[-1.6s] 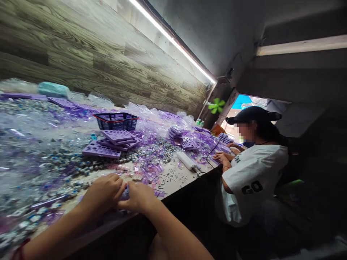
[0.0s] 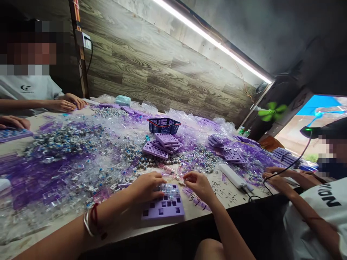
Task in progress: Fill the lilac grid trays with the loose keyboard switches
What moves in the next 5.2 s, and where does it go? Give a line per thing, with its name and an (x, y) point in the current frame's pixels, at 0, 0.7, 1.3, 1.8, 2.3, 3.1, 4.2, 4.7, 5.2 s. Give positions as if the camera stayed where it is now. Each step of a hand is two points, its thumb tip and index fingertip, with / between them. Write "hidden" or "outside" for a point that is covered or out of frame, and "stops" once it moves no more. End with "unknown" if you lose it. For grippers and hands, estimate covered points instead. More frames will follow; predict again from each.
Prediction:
right hand: (185, 180)/(182, 179) (168, 199)/(164, 198) (169, 194)/(162, 192) (174, 186)/(168, 182) (163, 168)/(160, 168) (148, 159)/(146, 157) (175, 191)/(170, 187) (172, 195)/(169, 192) (172, 196)/(167, 195)

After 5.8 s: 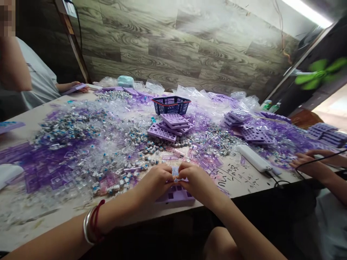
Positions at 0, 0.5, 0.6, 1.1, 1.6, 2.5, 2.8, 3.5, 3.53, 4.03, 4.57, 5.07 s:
left hand: (177, 181)/(173, 186) (176, 181)/(171, 188) (176, 183)/(172, 190) (176, 189)/(173, 194) (175, 184)/(170, 191) (173, 182)/(174, 184) (173, 182)/(174, 185) (135, 136)/(142, 138) (134, 136)/(140, 137) (135, 154)/(141, 153) (141, 159)/(144, 161) (145, 158)/(149, 161)
right hand: (178, 181)/(176, 183) (182, 179)/(180, 183) (182, 179)/(180, 183) (182, 179)/(182, 186) (182, 179)/(181, 187) (181, 181)/(182, 188) (181, 180)/(182, 188) (147, 169)/(146, 168) (147, 168)/(146, 167) (148, 166)/(145, 165) (173, 173)/(167, 170) (176, 181)/(171, 180)

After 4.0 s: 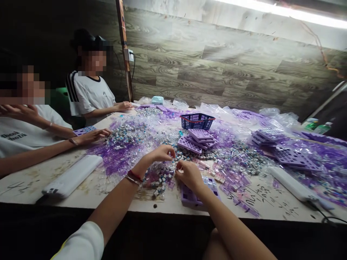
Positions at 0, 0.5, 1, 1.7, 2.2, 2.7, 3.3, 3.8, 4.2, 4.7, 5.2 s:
left hand: (169, 159)/(173, 159) (174, 164)/(176, 166) (177, 164)/(179, 166) (176, 161)/(180, 162) (176, 157)/(180, 157) (177, 157)/(181, 158) (177, 158)/(181, 158) (176, 159)/(181, 158) (176, 161)/(182, 159) (179, 161)/(184, 160) (200, 179)/(199, 176)
right hand: (179, 170)/(177, 169) (202, 179)/(197, 176) (205, 187)/(201, 184) (202, 183)/(198, 182) (199, 185)/(199, 186) (200, 188)/(198, 186) (199, 185)/(197, 186) (199, 182)/(198, 185) (200, 182)/(199, 187) (199, 183)/(198, 187) (201, 179)/(201, 176)

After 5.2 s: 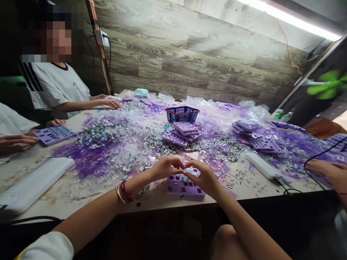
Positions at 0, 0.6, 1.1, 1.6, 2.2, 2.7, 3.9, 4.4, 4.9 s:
left hand: (185, 172)/(184, 170) (184, 178)/(181, 175) (184, 180)/(182, 178) unknown
right hand: (185, 172)/(185, 169) (185, 178)/(185, 177) (185, 178)/(184, 180) (184, 179)/(185, 183) (186, 181)/(184, 184) (187, 179)/(183, 183) (169, 161)/(165, 159) (180, 165)/(175, 164) (179, 180)/(174, 179)

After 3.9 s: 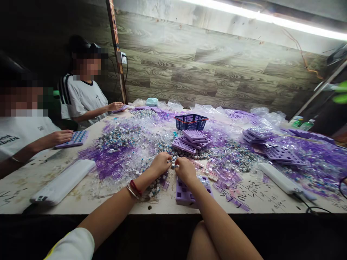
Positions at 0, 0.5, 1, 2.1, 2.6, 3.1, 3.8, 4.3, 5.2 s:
left hand: (168, 162)/(172, 162) (175, 164)/(180, 161) (183, 172)/(186, 169) (184, 173)/(187, 169) (184, 173)/(187, 170) (185, 174)/(187, 171) (189, 184)/(188, 179) (190, 186)/(188, 183) (186, 184)/(188, 182)
right hand: (179, 167)/(175, 165) (189, 171)/(185, 170) (188, 186)/(183, 184) (190, 184)/(188, 185) (190, 183)/(188, 184) (190, 181)/(189, 182) (192, 184)/(190, 182) (191, 185)/(188, 186) (193, 184)/(188, 187)

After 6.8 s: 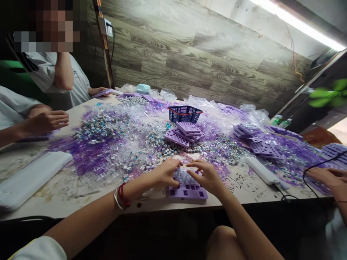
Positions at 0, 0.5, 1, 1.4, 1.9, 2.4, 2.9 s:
lilac grid tray: (187, 185) (192, 190) (192, 194) (191, 192) (191, 186) stops
left hand: (177, 184)/(183, 170) (184, 187)/(190, 177) (189, 191)/(192, 171) (188, 191)/(190, 172) (159, 157)/(161, 156) (161, 157)/(162, 158) (159, 151)/(160, 150)
right hand: (188, 171)/(185, 167) (186, 185)/(188, 174) (186, 189)/(186, 176) (185, 189)/(182, 177) (185, 183)/(182, 169) (184, 160)/(178, 156) (174, 157)/(171, 152)

